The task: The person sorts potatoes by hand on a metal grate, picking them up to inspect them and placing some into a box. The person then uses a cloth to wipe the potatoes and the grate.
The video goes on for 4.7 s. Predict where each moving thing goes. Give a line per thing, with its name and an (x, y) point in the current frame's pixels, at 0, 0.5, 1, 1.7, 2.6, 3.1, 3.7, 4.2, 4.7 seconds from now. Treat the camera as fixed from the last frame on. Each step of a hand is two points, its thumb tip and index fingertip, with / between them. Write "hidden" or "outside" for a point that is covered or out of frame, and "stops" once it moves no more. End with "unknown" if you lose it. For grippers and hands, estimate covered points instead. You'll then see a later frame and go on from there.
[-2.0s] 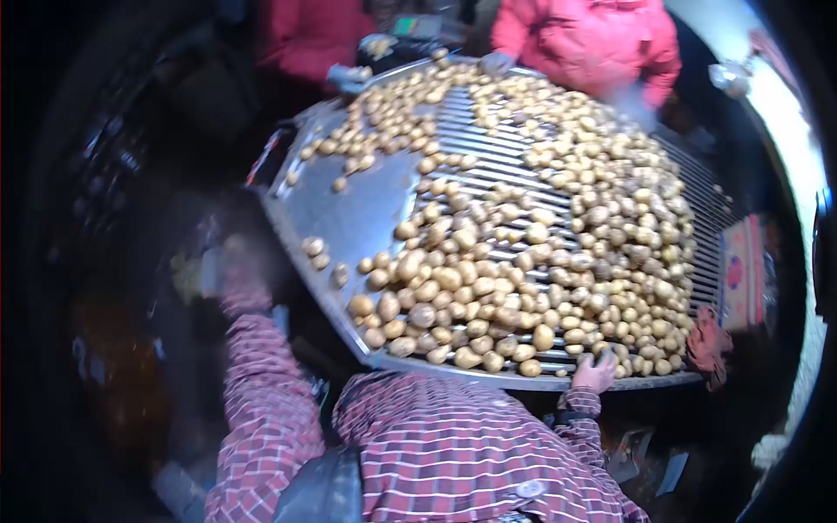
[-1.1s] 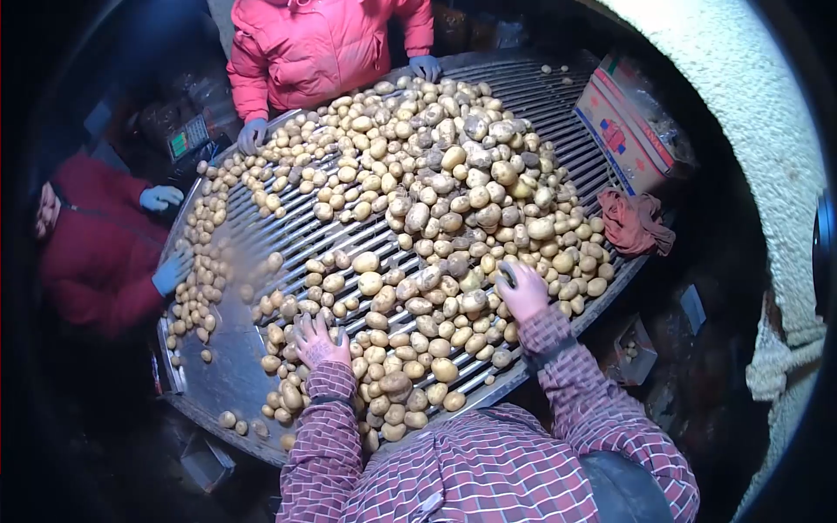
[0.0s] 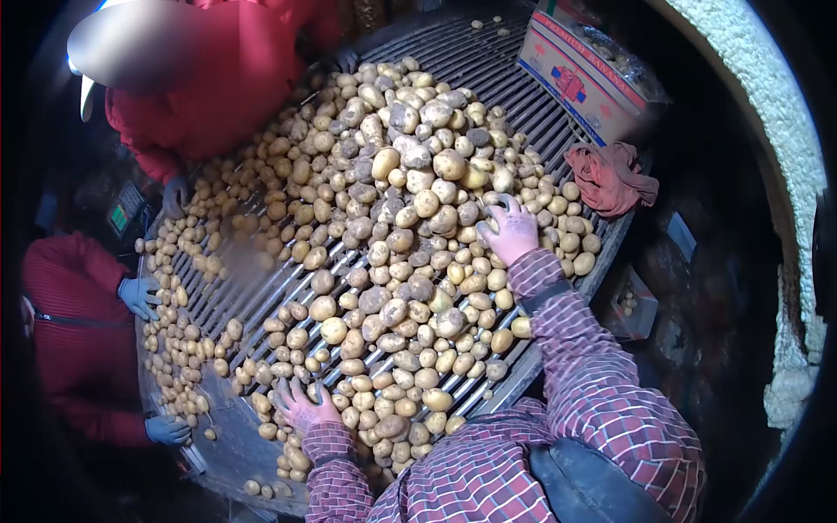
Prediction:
large oblong potato: (450, 165) (449, 159) (445, 175) (448, 258) (625, 344) hidden hidden hidden hidden
yellow potato: hidden hidden hidden hidden hidden (465, 144) (462, 159) (501, 258) (489, 270)
right hand: (482, 223)/(491, 205) (442, 164)/(443, 142) (472, 156)/(448, 158) (446, 222)/(430, 235) (629, 331)/(636, 324) (482, 138)/(481, 110) (461, 173)/(458, 155) (501, 227)/(492, 223) (502, 257)/(484, 246)

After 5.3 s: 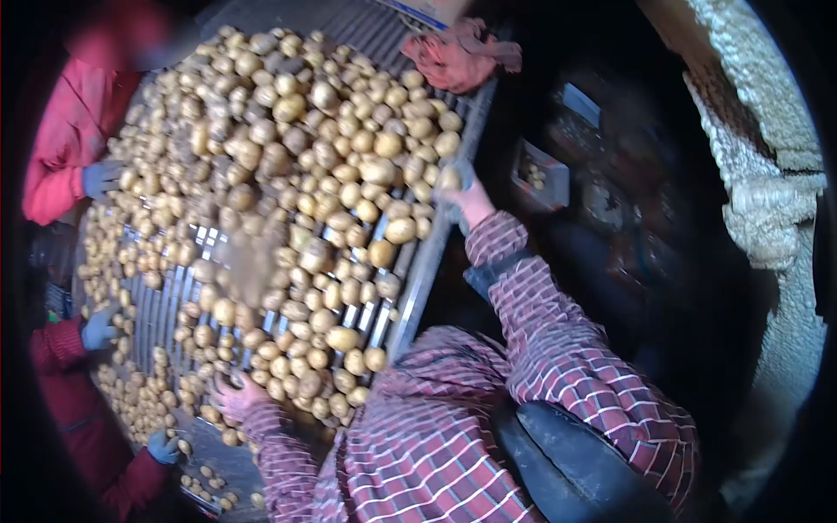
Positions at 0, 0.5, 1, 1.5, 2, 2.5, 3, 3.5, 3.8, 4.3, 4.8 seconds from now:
red cloth: (458, 56) (458, 56) (458, 56) (456, 48) (345, 110) (279, 154) (278, 238) (260, 259) (271, 239) (267, 227) (266, 237)
left hand: (234, 371)/(218, 374) (236, 375)/(217, 376) (237, 375)/(216, 376) (234, 374)/(216, 374) (233, 374)/(215, 375) (235, 374)/(216, 378) (242, 375)/(214, 374) (283, 300)/(275, 286) (234, 287)/(232, 280) (212, 351)/(196, 345) (201, 362)/(179, 361)
right hand: (431, 198)/(442, 166) (415, 163)/(420, 140) (267, 156)/(277, 135) (426, 72)/(441, 50) (358, 101)/(349, 89) (280, 146)/(288, 101) (303, 275)/(281, 270) (277, 309)/(261, 287) (315, 285)/(283, 245) (278, 232)/(263, 194) (279, 251)/(262, 215)

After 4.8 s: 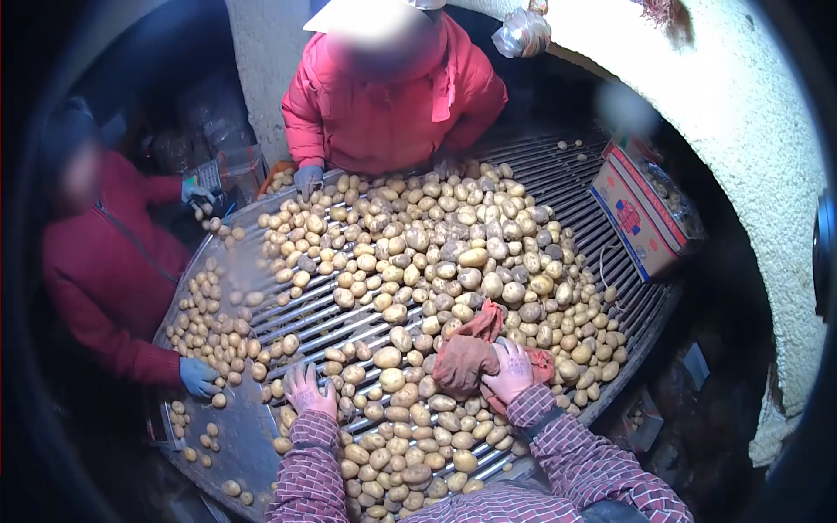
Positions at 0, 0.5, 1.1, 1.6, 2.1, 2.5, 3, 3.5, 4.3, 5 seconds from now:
red cloth: (479, 360) (492, 250) (422, 219) (398, 292) (513, 326) (449, 258) (393, 266) (531, 382) (442, 262) (424, 237)
right hand: (482, 376)/(491, 345) (497, 269)/(513, 236) (423, 212)/(431, 204) (400, 292)/(401, 275) (495, 342)/(514, 309) (435, 268)/(446, 239) (381, 271)/(382, 250) (523, 408)/(526, 373) (425, 255)/(434, 238) (404, 220)/(414, 213)

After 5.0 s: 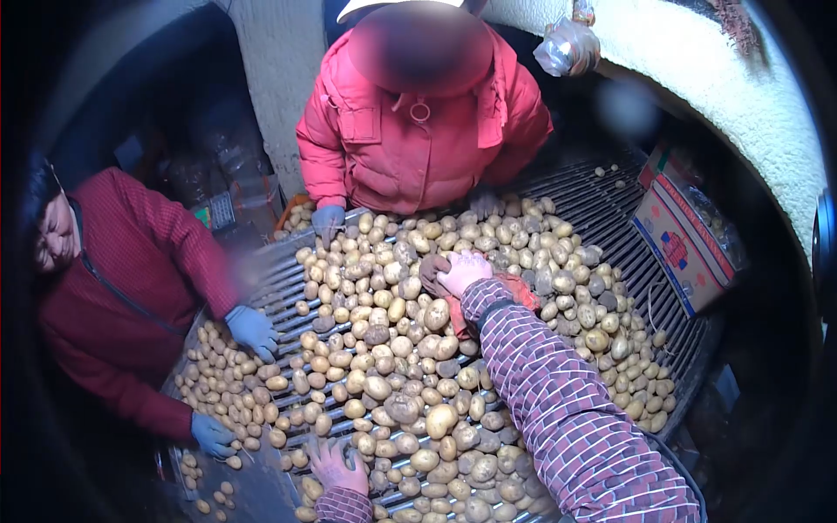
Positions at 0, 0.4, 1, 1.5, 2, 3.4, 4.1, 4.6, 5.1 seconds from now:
red cloth: (464, 290) (462, 335) (466, 347) (466, 347) (466, 347) (466, 347) (466, 347) (466, 347) (449, 340)
dark muddy potato: hidden hidden hidden (535, 270) (398, 478) hidden hidden hidden hidden
left hand: (358, 457)/(344, 447) (355, 453)/(344, 444) (354, 452)/(341, 442) (355, 453)/(341, 443) (357, 500)/(361, 469) outside outside (389, 510)/(364, 493) (383, 505)/(366, 497)
right hand: (441, 273)/(452, 262) (441, 339)/(447, 301) (550, 276)/(556, 262) (530, 279)/(531, 270) (424, 462)/(398, 441) (395, 488)/(386, 477) (595, 508)/(597, 492) (577, 461)/(580, 433) (445, 364)/(444, 323)

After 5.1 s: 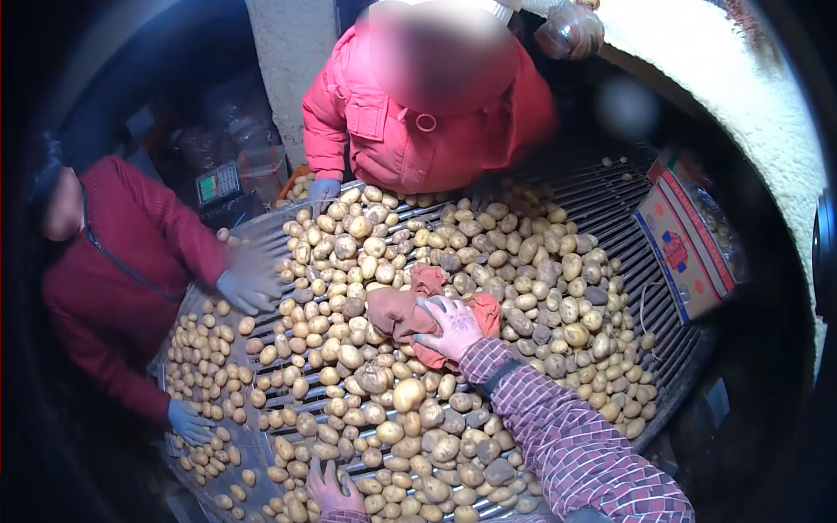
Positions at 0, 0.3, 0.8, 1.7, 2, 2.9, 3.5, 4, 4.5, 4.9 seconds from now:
red cloth: (425, 316) (425, 318) (427, 316) (548, 339) (546, 327) (538, 371) stops
dark muddy potato: hidden hidden hidden hidden hidden (613, 290) outside hidden hidden hidden
left hand: (345, 472)/(331, 463) (345, 474)/(333, 463) (345, 477)/(332, 464) (340, 475)/(331, 466) (341, 474)/(330, 466) (437, 467)/(439, 449) outside unknown
right hand: (418, 340)/(421, 298) (418, 340)/(423, 297) (418, 339)/(426, 300) (529, 368)/(541, 331) (530, 353)/(541, 317) (619, 296)/(607, 286) (438, 410)/(428, 377) (361, 476)/(345, 445) (420, 505)/(414, 473) (558, 441)/(570, 408)

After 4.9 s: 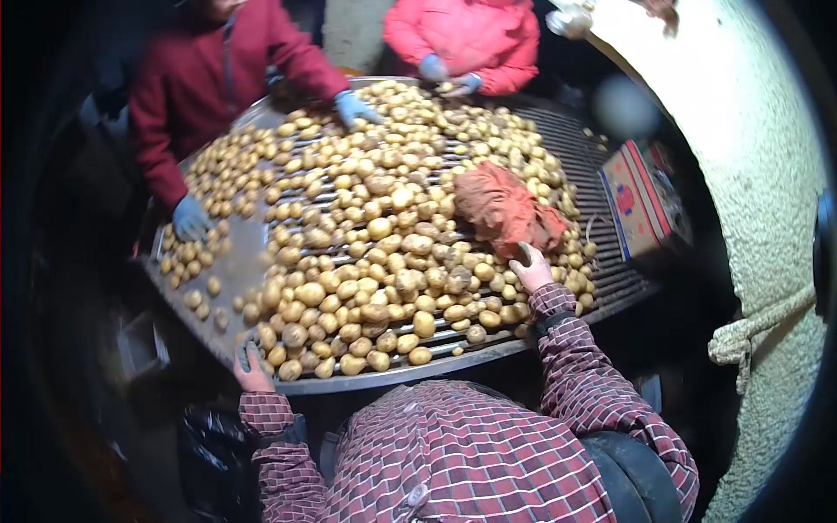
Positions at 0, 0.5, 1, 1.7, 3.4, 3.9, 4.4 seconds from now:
red cloth: (507, 209) (507, 204) (519, 145) (505, 210) hidden hidden (530, 202)
left hand: (250, 343)/(250, 335) (368, 272)/(353, 242) (363, 265)/(354, 241) (365, 263)/(358, 239) unknown
right hand: (511, 264)/(522, 242) (480, 218)/(491, 187) (504, 146)/(515, 136) (489, 232)/(491, 211) unknown

